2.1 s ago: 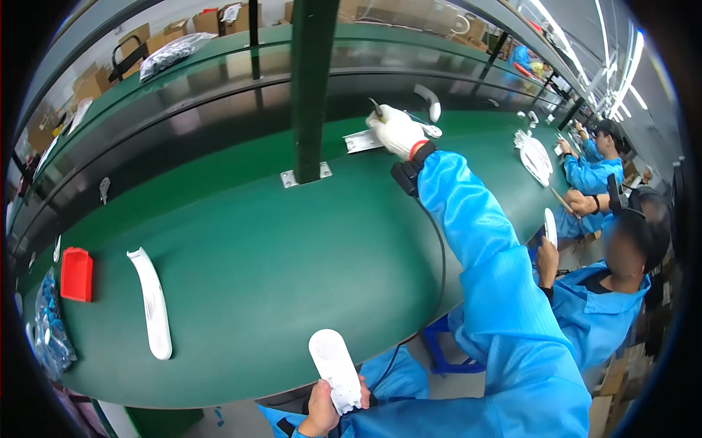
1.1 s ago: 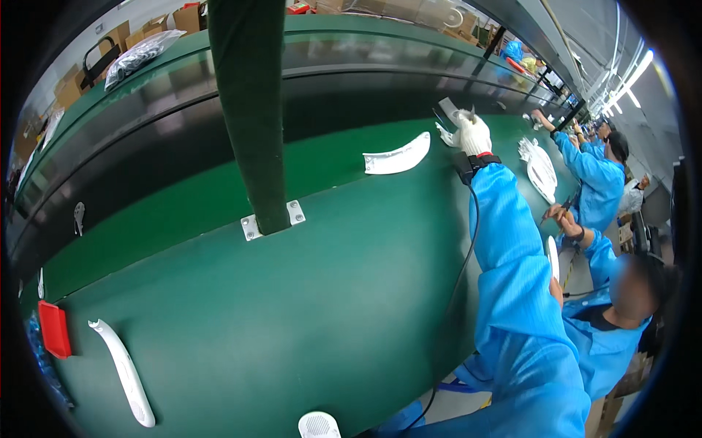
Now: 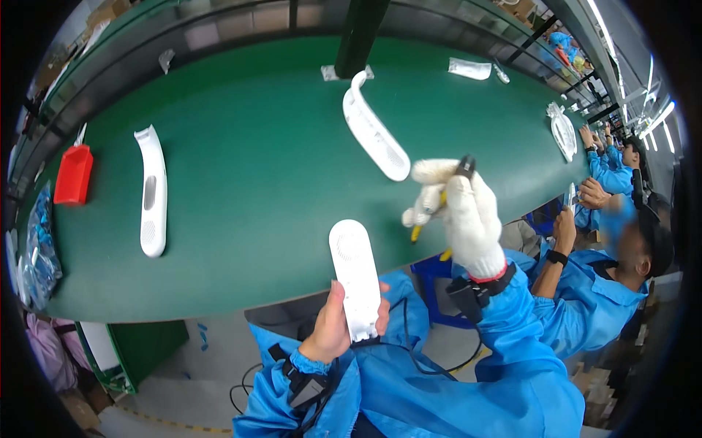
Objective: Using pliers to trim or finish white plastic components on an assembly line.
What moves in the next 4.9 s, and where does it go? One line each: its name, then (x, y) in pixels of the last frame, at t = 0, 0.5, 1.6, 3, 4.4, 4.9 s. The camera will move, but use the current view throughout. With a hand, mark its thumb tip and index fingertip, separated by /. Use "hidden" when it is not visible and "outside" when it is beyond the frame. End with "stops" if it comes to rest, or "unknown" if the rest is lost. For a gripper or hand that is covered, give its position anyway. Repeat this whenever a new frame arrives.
yellow-handled cutting pliers: (451, 197) (367, 222) (347, 216) (371, 213) (380, 218) (381, 232)
curved white plastic shell: (356, 279) (360, 291) (363, 305) (362, 284) (356, 261) (352, 254)
left hand: (329, 276)/(384, 286) (333, 281)/(384, 285) (342, 289)/(374, 279) (339, 287)/(382, 291) (361, 290)/(378, 292) (366, 293)/(379, 288)
right hand: (455, 177)/(425, 172) (359, 209)/(338, 223) (330, 200)/(321, 215) (362, 197)/(347, 212) (371, 209)/(351, 213) (375, 215)/(355, 223)

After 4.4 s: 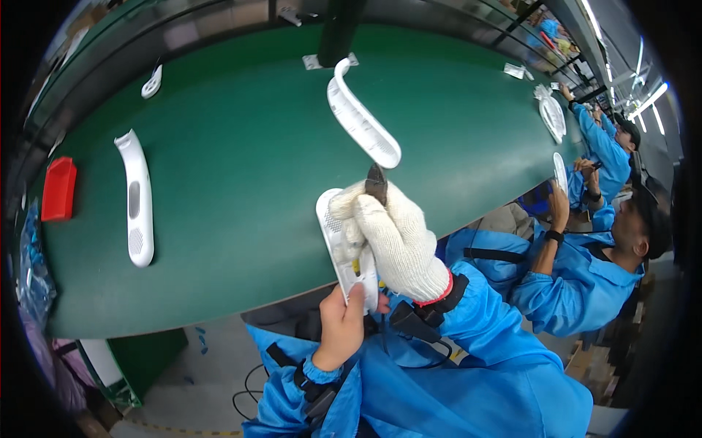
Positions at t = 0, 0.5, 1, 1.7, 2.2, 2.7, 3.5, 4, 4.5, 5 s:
yellow-handled cutting pliers: (372, 210) (374, 224) (373, 219) (374, 225) (384, 217) (379, 217) (434, 201) (435, 212) (454, 152) (451, 148)
curved white plastic shell: (349, 254) (342, 249) (341, 247) (341, 248) (347, 246) (347, 245) (363, 249) (385, 251) (277, 149) (224, 52)
left hand: (357, 284)/(374, 284) (362, 287)/(375, 280) (359, 285)/(370, 279) (361, 287)/(371, 278) (359, 281)/(375, 279) (360, 285)/(376, 284) (362, 300)/(359, 278) (347, 302)/(345, 268) (245, 202)/(253, 177) (196, 66)/(206, 53)
right hand: (362, 202)/(341, 207) (367, 207)/(346, 217) (359, 206)/(346, 212) (356, 214)/(345, 219) (376, 200)/(357, 212) (369, 200)/(353, 210) (426, 179)/(404, 170) (423, 216)/(403, 173) (458, 126)/(443, 122) (449, 130)/(435, 126)

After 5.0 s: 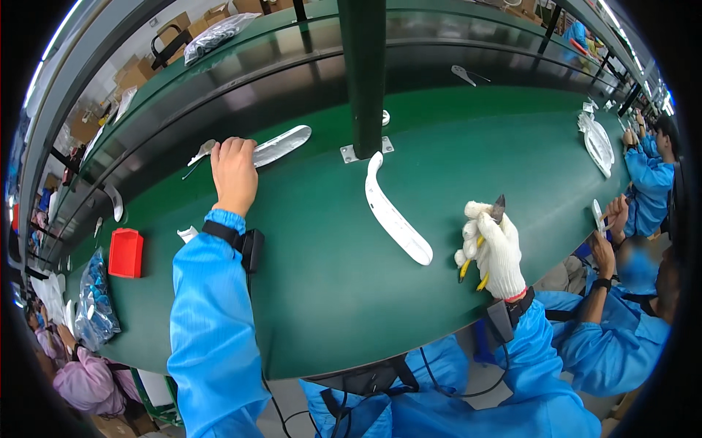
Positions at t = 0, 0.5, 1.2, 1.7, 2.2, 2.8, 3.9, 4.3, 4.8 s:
yellow-handled cutting pliers: (487, 233) (485, 232) (485, 235) (429, 270) (438, 282) (383, 310) (390, 303) (391, 307) (392, 301)
curved white plastic shell: (267, 151) (325, 149) stops
curved white plastic shell: (394, 217) (394, 217) (346, 264) (368, 352) (398, 352) (402, 357) (406, 358) stops
left hand: (245, 159)/(253, 146) (329, 193)/(358, 159) (321, 294)/(318, 285) (342, 374)/(377, 370) (377, 363)/(415, 357) (376, 353)/(412, 342) (380, 347)/(418, 338) (381, 350)/(423, 343) (380, 351)/(420, 343)
right hand: (485, 215)/(473, 210) (484, 215)/(471, 211) (478, 222)/(467, 214) (413, 275)/(408, 259) (434, 285)/(416, 269) (376, 303)/(361, 301) (378, 290)/(369, 297) stops

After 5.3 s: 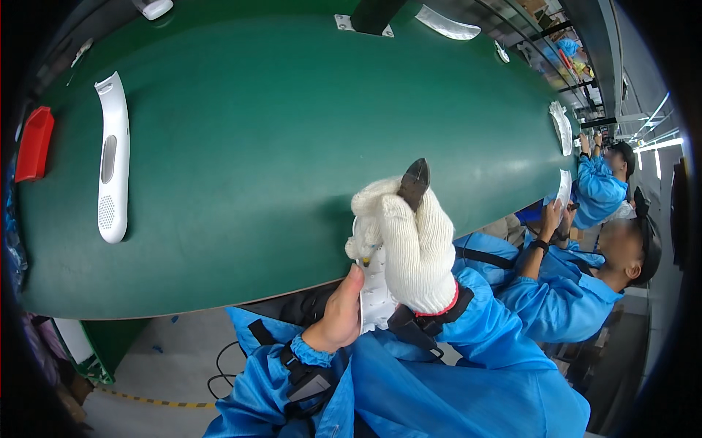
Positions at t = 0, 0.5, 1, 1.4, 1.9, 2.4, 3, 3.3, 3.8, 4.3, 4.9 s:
yellow-handled cutting pliers: (400, 208) (419, 200) (417, 198) (419, 190) (421, 194) (427, 248) (437, 200) (426, 229) (418, 221) (418, 223) (430, 229)
curved white plastic shell: (374, 283) (379, 270) (378, 271) (377, 269) (379, 268) (370, 270) (363, 233) (361, 229) (359, 228) (357, 229) (363, 228)
left hand: (351, 263)/(387, 252) (352, 262)/(398, 262) (354, 266)/(392, 258) (352, 262)/(392, 258) (353, 263)/(397, 264) (357, 262)/(389, 247) (373, 280)/(384, 269) (375, 276)/(382, 260) stops
right hand: (384, 196)/(364, 198) (411, 181)/(387, 188) (404, 185)/(385, 188) (407, 178)/(388, 181) (412, 180)/(390, 183) (403, 233)/(390, 219) (436, 179)/(402, 180) (422, 210)/(393, 208) (407, 205)/(385, 200) (405, 212)/(385, 209) (420, 215)/(399, 211)

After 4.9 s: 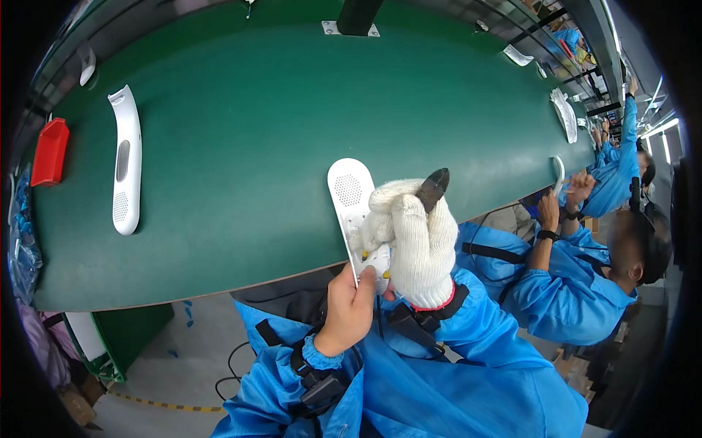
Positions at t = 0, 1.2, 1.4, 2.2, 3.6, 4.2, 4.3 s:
yellow-handled cutting pliers: (415, 215) (404, 207) (404, 205) (433, 198) (437, 115) (492, 32) (499, 33)
curved white plastic shell: (356, 221) (361, 225) (358, 223) (356, 236) outside stops
curved white plastic shell: (405, 7) (405, 7) (405, 7) (405, 7) (405, 7) (405, 7) (444, 26)
left hand: (368, 268)/(381, 255) (369, 270)/(385, 271) (368, 269)/(384, 269) (361, 274)/(374, 272) (277, 81)/(285, 54) (274, 99)/(282, 71) (277, 101)/(287, 71)
right hand: (402, 201)/(382, 198) (393, 195)/(375, 195) (392, 193)/(374, 194) (424, 182)/(398, 189) (435, 90)/(420, 99) (485, 35)/(488, 39) (485, 34)/(495, 37)

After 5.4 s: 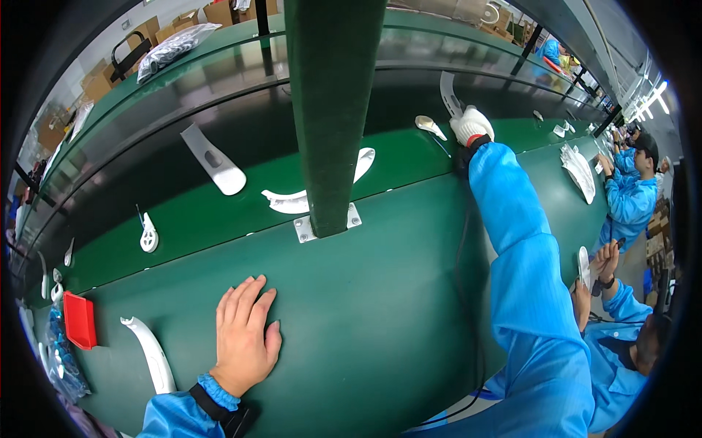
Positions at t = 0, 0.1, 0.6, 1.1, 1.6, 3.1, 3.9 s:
yellow-handled cutting pliers: hidden hidden (521, 143) (448, 322) (393, 386) (348, 427) (380, 414)
curved white plastic shell: (451, 99) (446, 101) (473, 111) (382, 299) (379, 387) (401, 401) (398, 387)
left hand: (268, 327)/(271, 295) (269, 326)/(271, 294) (272, 310)/(270, 287) (315, 379)/(343, 358) outside/(389, 435) (343, 431)/(386, 420) (348, 436)/(395, 430)
right hand: (454, 120)/(465, 119) (455, 120)/(464, 120) (511, 128)/(506, 134) (425, 326)/(417, 320) (389, 387)/(370, 372) (330, 422)/(327, 417) (366, 406)/(354, 404)

